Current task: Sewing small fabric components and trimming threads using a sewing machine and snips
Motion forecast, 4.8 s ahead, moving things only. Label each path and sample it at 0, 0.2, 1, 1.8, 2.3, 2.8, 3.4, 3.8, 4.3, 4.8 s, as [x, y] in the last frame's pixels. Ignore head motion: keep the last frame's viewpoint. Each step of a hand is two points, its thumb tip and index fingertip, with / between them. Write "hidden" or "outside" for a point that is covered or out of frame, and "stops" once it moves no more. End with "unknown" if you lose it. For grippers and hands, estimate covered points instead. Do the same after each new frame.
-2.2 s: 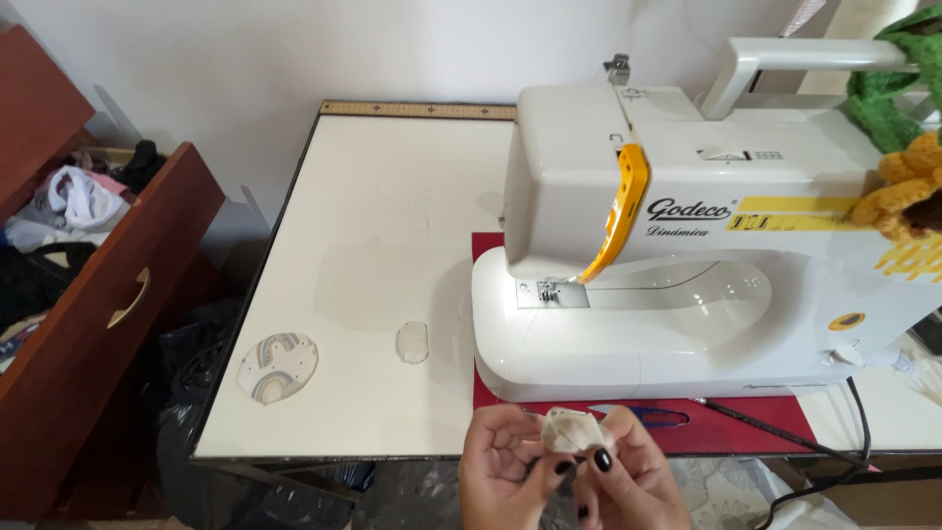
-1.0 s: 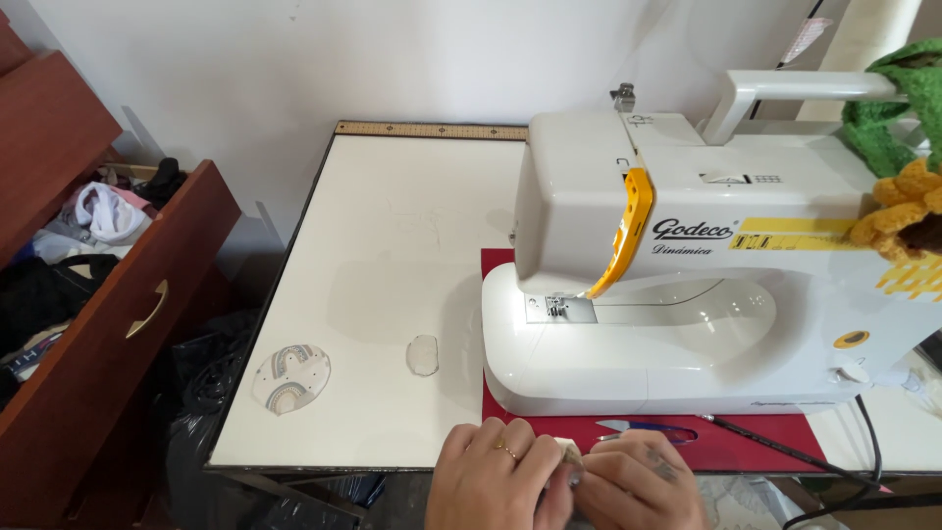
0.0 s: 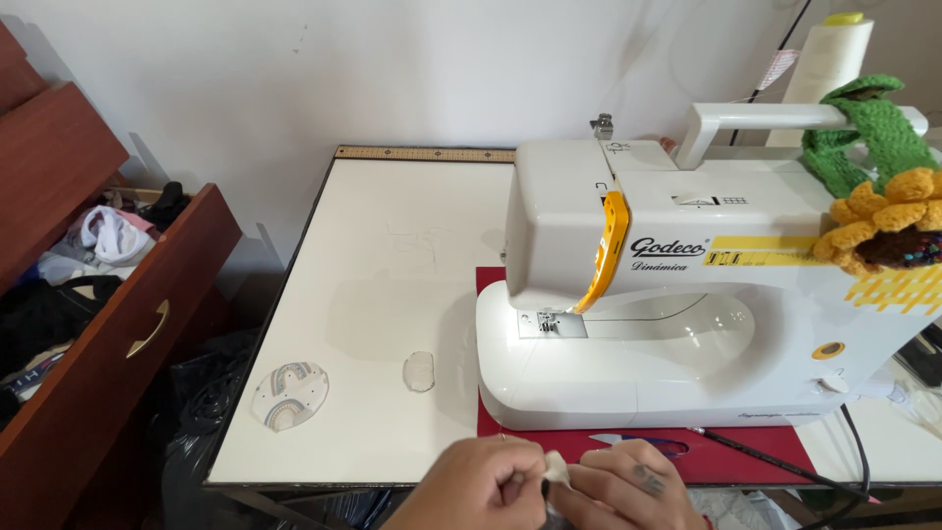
sewn white and cream fabric pouch: [555, 471] [547, 463] [542, 459] [567, 459] [594, 481] [593, 482] [599, 489] [615, 474] [567, 460] [604, 440]
black pencil: [771, 461] [771, 461] [762, 457] [603, 517] outside hidden hidden hidden [622, 496] [617, 502]
left hand: [523, 491]/[503, 500] [511, 499]/[508, 503] [521, 470]/[488, 483] [562, 477]/[546, 498] [585, 497]/[581, 513] [597, 504]/[578, 420] [604, 502]/[592, 500] [616, 504]/[598, 500] [588, 479]/[586, 455] [604, 471]/[601, 450]
right hand: [576, 483]/[557, 493] [557, 491]/[563, 496] [769, 474]/[761, 439] outside/[610, 492] outside/[613, 483] [608, 512]/[601, 508] [621, 519]/[610, 515] [638, 505]/[658, 477] [623, 500]/[609, 491] [627, 495]/[622, 482]

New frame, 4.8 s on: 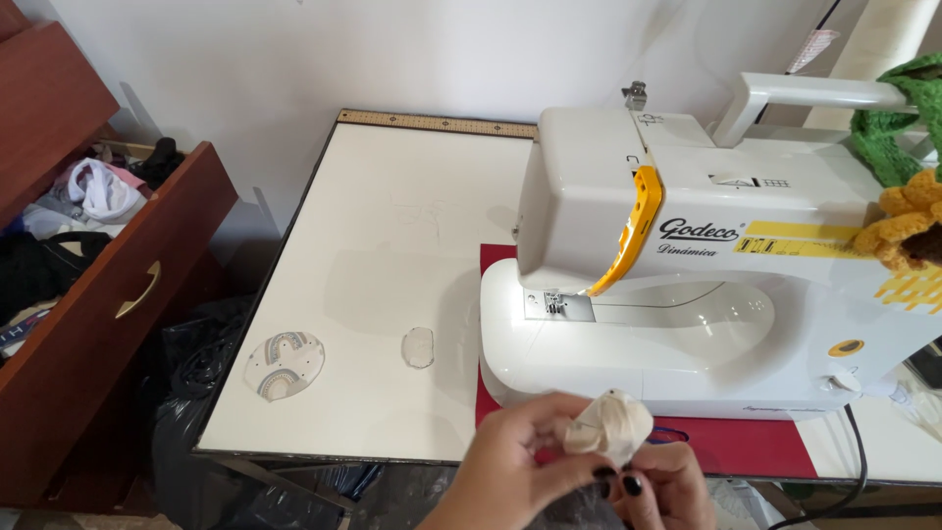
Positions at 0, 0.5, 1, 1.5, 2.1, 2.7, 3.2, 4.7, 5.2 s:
sewn white and cream fabric pouch: [609, 427] [608, 418] [581, 422] [575, 428] [585, 421] [589, 425] [589, 429] [625, 427] [606, 437]
black pencil: [618, 489] [611, 479] [596, 484] [636, 475] [587, 487] [595, 477] [593, 482] hidden hidden
left hand: [611, 459]/[608, 437] [602, 457]/[602, 434] [598, 453]/[604, 438] [579, 425]/[572, 403] [610, 429]/[591, 424] [610, 435]/[587, 413] [582, 418]/[594, 419] [568, 421]/[563, 417] [563, 426]/[557, 414]
right hand: [628, 482]/[622, 468] [622, 481]/[616, 469] [613, 465]/[608, 468] [620, 467]/[617, 460] [606, 478]/[596, 473] [610, 473]/[605, 461] [606, 469]/[597, 471] [645, 473]/[649, 451] [627, 476]/[633, 458]

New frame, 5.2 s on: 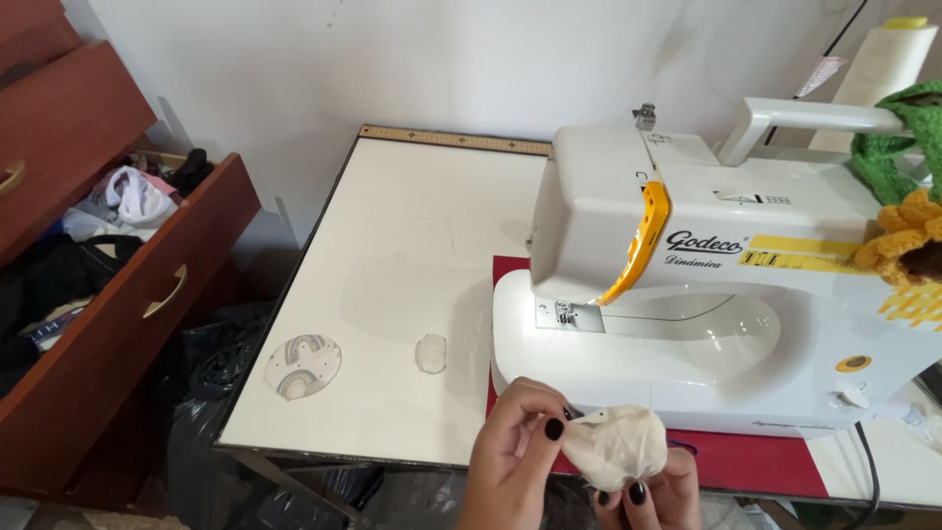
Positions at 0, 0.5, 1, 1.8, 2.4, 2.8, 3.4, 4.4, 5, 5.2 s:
sewn white and cream fabric pouch: [615, 445] [590, 451] [608, 455] [571, 427] [589, 426] [571, 435] [513, 410] [557, 464] [554, 487] [562, 454]
black pencil: hidden hidden hidden [602, 477] [593, 487] [606, 481] [687, 474] [765, 471] stops
left hand: [573, 429]/[568, 418] [603, 451]/[594, 424] [633, 463]/[604, 450] [586, 432]/[557, 439] [574, 417]/[575, 406] [545, 418]/[540, 422] [483, 393]/[484, 384] [524, 452]/[521, 473] [517, 465]/[522, 489] [504, 446]/[538, 454]
right hand: [636, 486]/[642, 469] [617, 495]/[620, 477] [612, 489]/[642, 482] [609, 479]/[604, 474] [611, 479]/[603, 474] [611, 490]/[605, 486] [712, 517]/[703, 475] [601, 504]/[588, 462] [606, 492]/[608, 469] [602, 472]/[614, 450]

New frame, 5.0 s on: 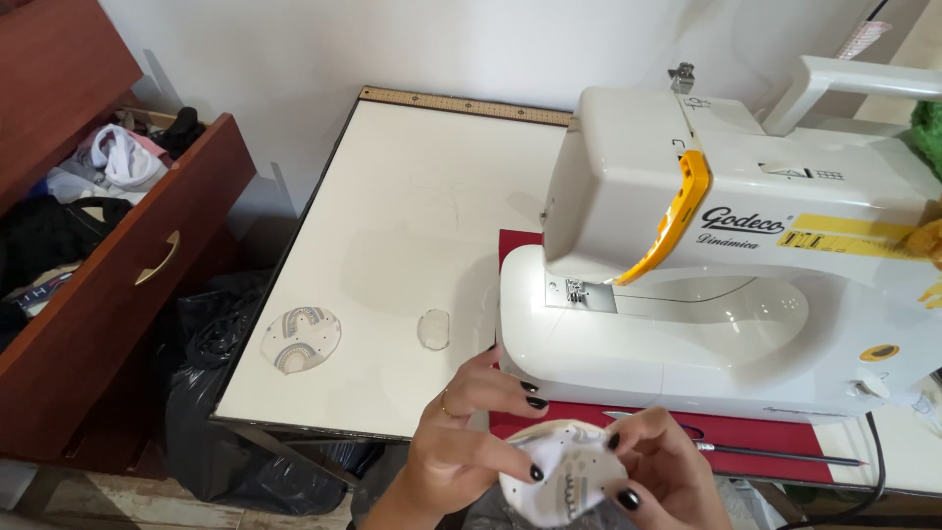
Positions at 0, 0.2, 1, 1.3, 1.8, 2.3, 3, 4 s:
sewn white and cream fabric pouch: [564, 473] [572, 438] [590, 459] [588, 423] [590, 418] [593, 418] [621, 435] [601, 445]
left hand: [527, 450]/[531, 475] [513, 429]/[549, 440] [582, 429]/[612, 409] [587, 419]/[547, 402] [586, 391]/[536, 410] [576, 377]/[562, 401] [592, 475]/[592, 401] [596, 394]/[566, 419]
right hand: [617, 478]/[619, 454] [612, 457]/[625, 435] [571, 515]/[567, 504] [575, 480]/[558, 471] [601, 467]/[580, 485] [619, 467]/[592, 478] [624, 445]/[620, 400] [586, 471]/[570, 464]

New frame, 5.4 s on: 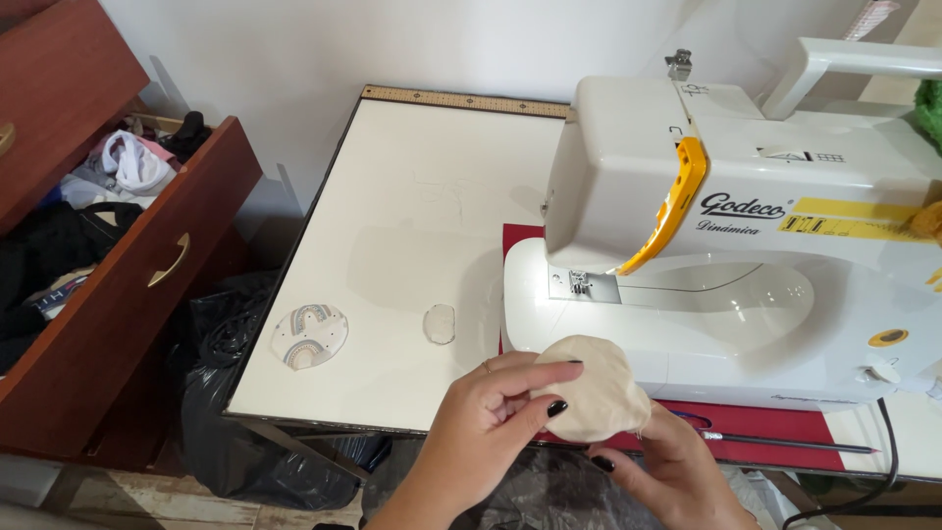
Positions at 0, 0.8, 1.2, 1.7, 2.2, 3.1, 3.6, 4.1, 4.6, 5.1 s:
sewn white and cream fabric pouch: [592, 389] [597, 438] [595, 435] [601, 453] [623, 498] [622, 516] [622, 526] [610, 506] [598, 500] [460, 446]
left hand: [552, 401]/[579, 371] [575, 435]/[556, 392] [574, 426]/[566, 408] [590, 444]/[598, 446] [605, 497]/[594, 494] [579, 497]/[560, 500] [590, 474]/[587, 492] [614, 509]/[580, 481] [601, 479]/[592, 465] [428, 402]/[425, 390]
right hand: [602, 455]/[593, 411] [618, 426]/[620, 390] [650, 427]/[649, 406] [636, 465]/[629, 449] [674, 501]/[648, 509] [637, 525]/[641, 515] [634, 517]/[643, 501] [647, 503]/[630, 489] [634, 480]/[631, 483] [490, 410]/[487, 414]

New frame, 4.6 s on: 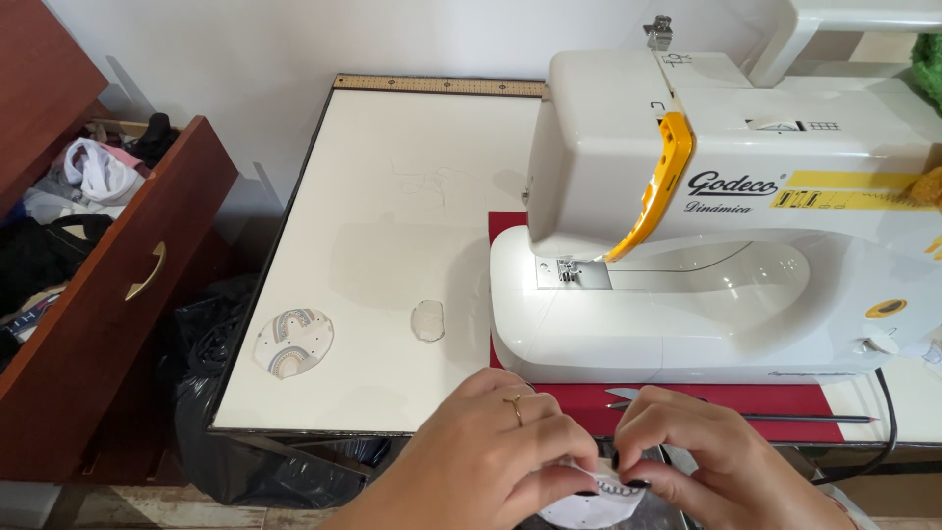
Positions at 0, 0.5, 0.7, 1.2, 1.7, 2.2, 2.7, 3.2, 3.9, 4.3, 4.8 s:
sewn white and cream fabric pouch: [593, 496] [450, 448] [372, 362] [378, 332] [392, 342] [378, 359] [379, 374] [401, 385] [407, 393] [402, 396] [396, 401]
round rainbow-print fabric pad: [293, 343] [293, 343] [293, 343] [274, 346] [292, 354] [313, 352] [337, 367] [355, 368] [359, 386] [344, 391] [338, 391]
left hand: [595, 474]/[585, 462] [413, 406]/[410, 393] [275, 331]/[272, 303] [327, 383]/[306, 342] [277, 356]/[292, 374] [324, 385]/[347, 334] [337, 386]/[350, 340] [389, 417]/[377, 371] [388, 425]/[361, 375] [381, 432]/[321, 348] [347, 417]/[321, 348]
right hand: [629, 472]/[626, 475] [478, 409]/[476, 413] [415, 331]/[407, 329] [417, 304]/[412, 304] [433, 315]/[429, 308] [431, 330]/[428, 323] [424, 343]/[421, 335] [447, 359]/[448, 352] [459, 366]/[463, 363] [453, 368]/[459, 363] [449, 371]/[452, 364]

